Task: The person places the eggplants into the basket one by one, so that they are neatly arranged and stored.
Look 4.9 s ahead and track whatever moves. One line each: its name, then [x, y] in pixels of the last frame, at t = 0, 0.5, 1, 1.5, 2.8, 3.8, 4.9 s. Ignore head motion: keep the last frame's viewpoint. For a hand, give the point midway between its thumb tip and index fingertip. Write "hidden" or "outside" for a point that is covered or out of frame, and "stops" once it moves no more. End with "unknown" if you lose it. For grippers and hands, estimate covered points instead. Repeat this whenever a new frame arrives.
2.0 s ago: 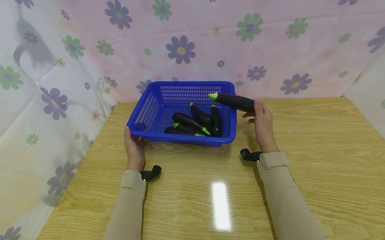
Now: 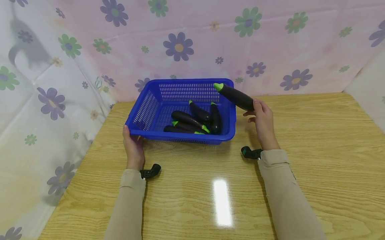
dark purple eggplant with green stem: [236, 97] [236, 97] [235, 98] [235, 98] [239, 96] [241, 102] [238, 123]
right hand: [256, 100] [256, 100] [256, 99] [257, 99] [255, 102] [248, 106] [249, 107]

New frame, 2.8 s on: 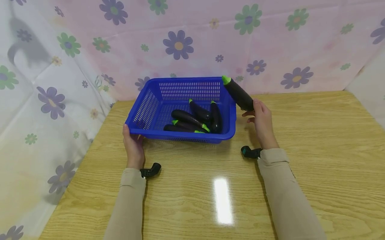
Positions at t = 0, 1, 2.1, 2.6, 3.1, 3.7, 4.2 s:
dark purple eggplant with green stem: [239, 95] [241, 101] [239, 122] [239, 122] [240, 125] [253, 104] [255, 86]
right hand: [255, 101] [249, 105] [250, 106] [239, 112] [239, 116] [261, 96] [263, 83]

